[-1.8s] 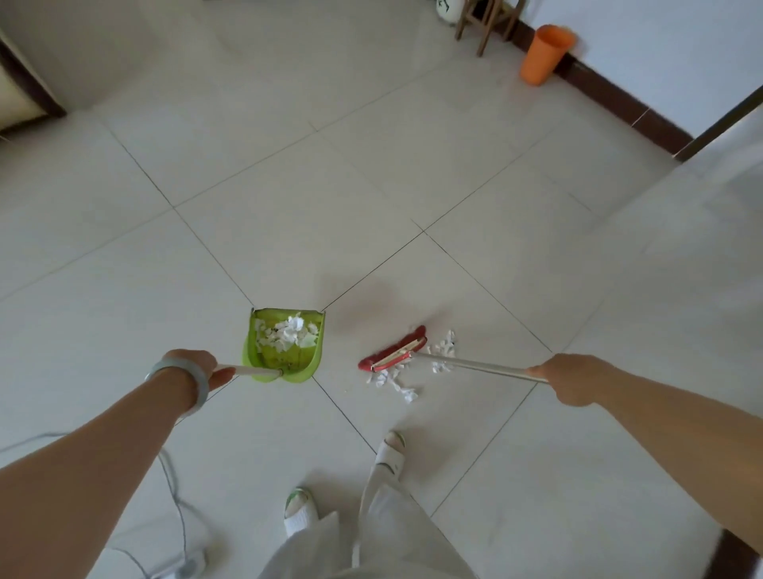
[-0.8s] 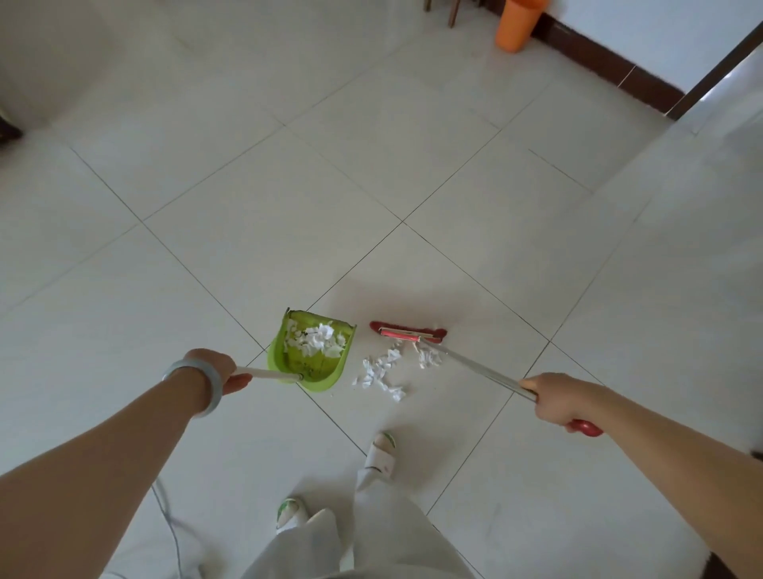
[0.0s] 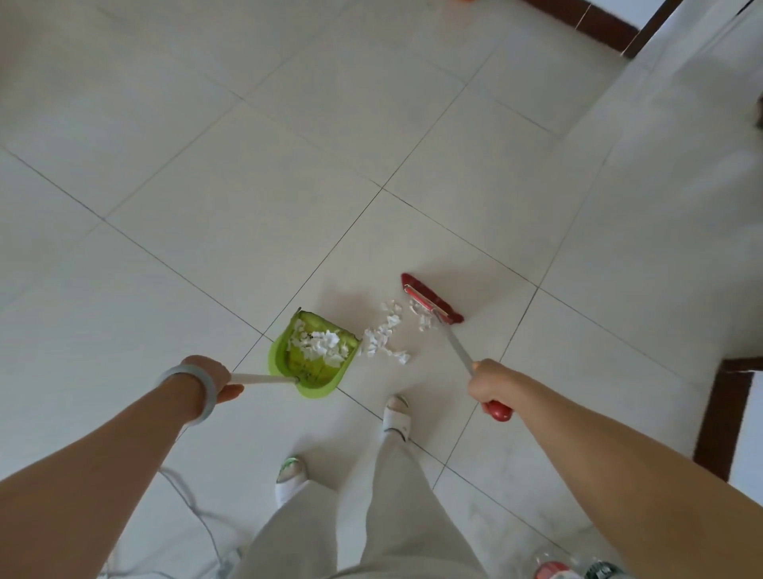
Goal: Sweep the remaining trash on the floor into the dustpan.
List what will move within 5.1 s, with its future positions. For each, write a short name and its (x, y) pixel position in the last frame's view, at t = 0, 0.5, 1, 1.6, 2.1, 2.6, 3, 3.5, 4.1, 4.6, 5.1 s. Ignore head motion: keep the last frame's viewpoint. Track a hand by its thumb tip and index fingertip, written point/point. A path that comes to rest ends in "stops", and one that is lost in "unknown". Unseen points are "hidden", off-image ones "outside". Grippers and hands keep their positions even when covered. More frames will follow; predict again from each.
green long-handled dustpan: (314, 356) (258, 423) (269, 413) (279, 403) (252, 421) (246, 424) (251, 441) (252, 475) (227, 515) (214, 528) (199, 542)
red broom with metal handle: (449, 334) (383, 397) (441, 405) (327, 426) (283, 466) (313, 463) (327, 378) (358, 434) (366, 451) outside outside
white paper scraps: (392, 332) (340, 377) (339, 378) (297, 397) (244, 418) (264, 408) (265, 424) (265, 456) (246, 492) (235, 502) (224, 513)
left hand: (247, 364)/(228, 380) (189, 409)/(179, 424) (222, 401)/(213, 409) (245, 391)/(243, 402) (227, 403)/(219, 411) (184, 446)/(176, 447) (179, 478)/(164, 471) (187, 518)/(166, 514) (179, 529)/(165, 532) unknown
right hand: (482, 389)/(480, 384) (436, 469)/(423, 442) (480, 488)/(466, 471) (327, 518)/(334, 494) outside/(315, 520) outside/(351, 524) (375, 430)/(370, 408) (454, 498)/(414, 456) (394, 529)/(394, 492) outside outside

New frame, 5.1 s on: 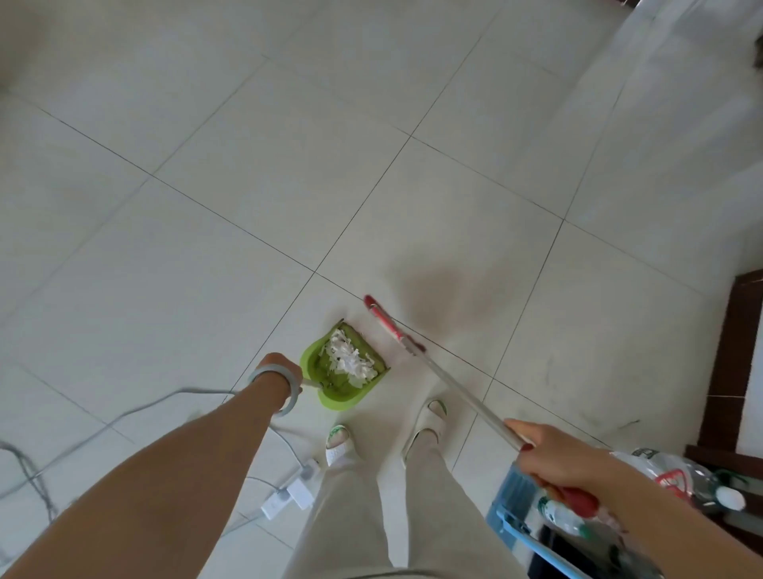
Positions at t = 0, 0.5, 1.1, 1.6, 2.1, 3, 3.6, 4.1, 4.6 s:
green long-handled dustpan: (341, 368) (314, 367) (295, 375) (263, 400) (252, 404) (290, 338) (387, 180) (448, 98) outside
red broom with metal handle: (444, 376) (508, 346) (358, 394) (375, 364) (349, 381) (381, 323) (499, 168) (570, 43) outside
white paper scraps: (349, 357) (323, 358) (304, 364) (273, 390) (262, 393) (297, 327) (393, 168) (453, 87) outside
left hand: (298, 368)/(293, 381) (257, 368)/(244, 365) (238, 385)/(229, 390) (193, 409)/(181, 409) (190, 418)/(183, 423) (223, 345)/(194, 348) (336, 183)/(304, 187) (399, 79)/(380, 85) outside
right hand: (529, 463)/(498, 420) (531, 407)/(516, 391) (419, 474)/(392, 447) (403, 430)/(395, 408) (392, 452)/(380, 415) (421, 399)/(402, 381) (525, 229)/(516, 222) (585, 103)/(577, 101) outside

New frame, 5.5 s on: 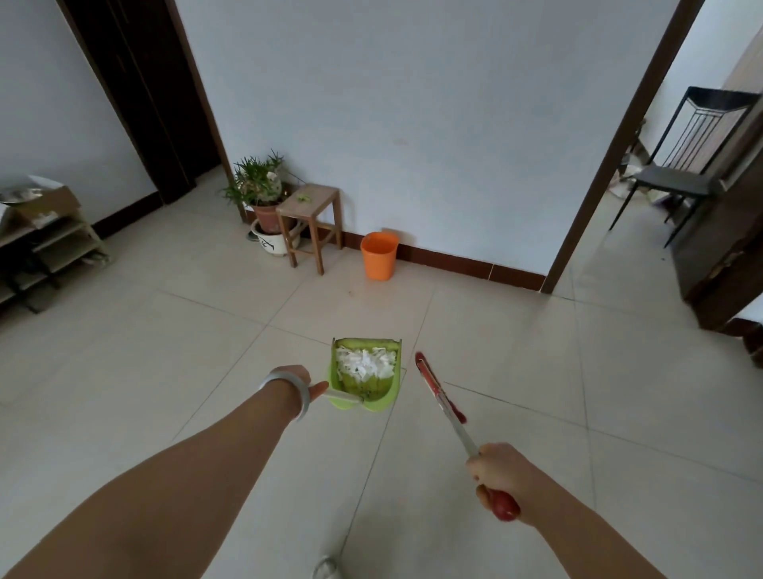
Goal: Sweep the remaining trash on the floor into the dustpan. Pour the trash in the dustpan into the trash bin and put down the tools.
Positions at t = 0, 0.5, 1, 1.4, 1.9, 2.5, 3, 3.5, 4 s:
green long-handled dustpan: (364, 375) (361, 235) (389, 193) (390, 171) (370, 167) (360, 164) (357, 162) stops
red broom with metal handle: (455, 421) (415, 277) (422, 214) (421, 186) (389, 178) (379, 171) (376, 169) (371, 169) (366, 170)
white paper scraps: (365, 363) (376, 279) (394, 241) (399, 229) (398, 235) (388, 241) (382, 246) (376, 252) (376, 252)
left hand: (326, 383)/(297, 397) (339, 244)/(320, 252) (355, 203)/(354, 205) (358, 181)/(358, 188) (336, 185)/(339, 186) (327, 185)/(326, 182) (318, 188)/(315, 183) stops
right hand: (482, 476)/(475, 478) (425, 306)/(420, 306) (431, 233)/(429, 232) (429, 204)/(426, 203) (390, 189)/(390, 195) (378, 181)/(384, 185) (373, 182)/(377, 188) (367, 182)/(371, 187) (365, 183)/(364, 187)

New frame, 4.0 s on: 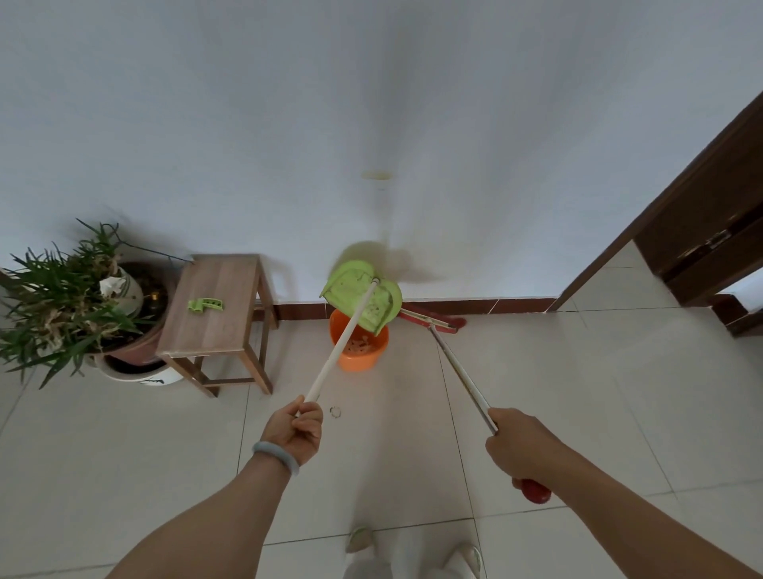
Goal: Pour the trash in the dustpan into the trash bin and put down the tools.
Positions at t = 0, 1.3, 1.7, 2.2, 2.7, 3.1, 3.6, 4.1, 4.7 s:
green long-handled dustpan: (361, 297) (461, 294) (572, 358) (621, 393) (541, 317) (503, 292) (509, 276) (525, 276) (500, 276)
red broom with metal handle: (457, 367) (516, 382) (632, 438) (661, 417) (583, 345) (544, 300) (552, 271) (568, 262) (553, 244)
left hand: (304, 399)/(310, 403) (359, 375)/(344, 380) (500, 359)/(495, 368) (562, 339)/(572, 343) (516, 284)/(515, 285) (483, 259)/(487, 258) (481, 246)/(488, 247) (491, 248)/(499, 245) (474, 246)/(480, 249)
right hand: (503, 439)/(491, 435) (568, 447)/(555, 446) (698, 476)/(688, 473) (709, 418)/(706, 414) (603, 295)/(596, 298) (563, 247)/(563, 243) (567, 222)/(565, 217) (584, 209)/(583, 203) (578, 190)/(572, 184)

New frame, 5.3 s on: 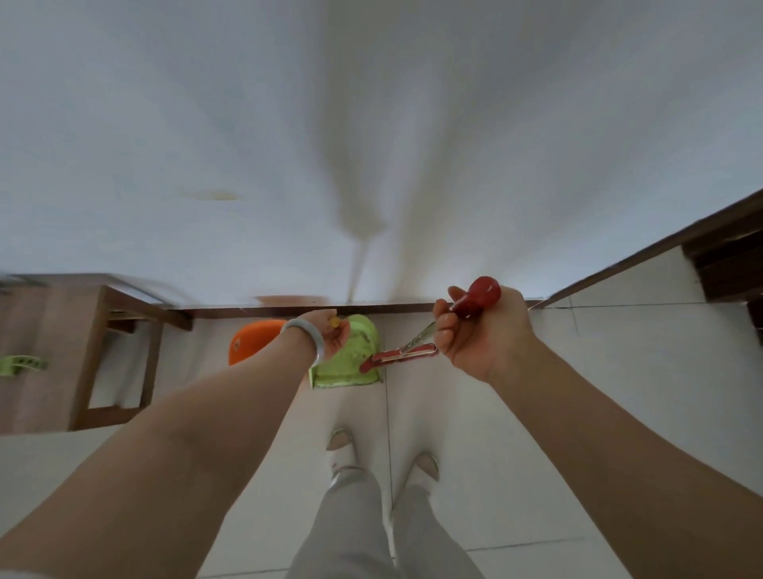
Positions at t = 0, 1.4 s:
green long-handled dustpan: (349, 356) (316, 338)
red broom with metal handle: (417, 341) (351, 303)
left hand: (338, 312)/(343, 320) (300, 288)/(299, 288)
right hand: (460, 300)/(450, 293) (384, 205)/(381, 224)

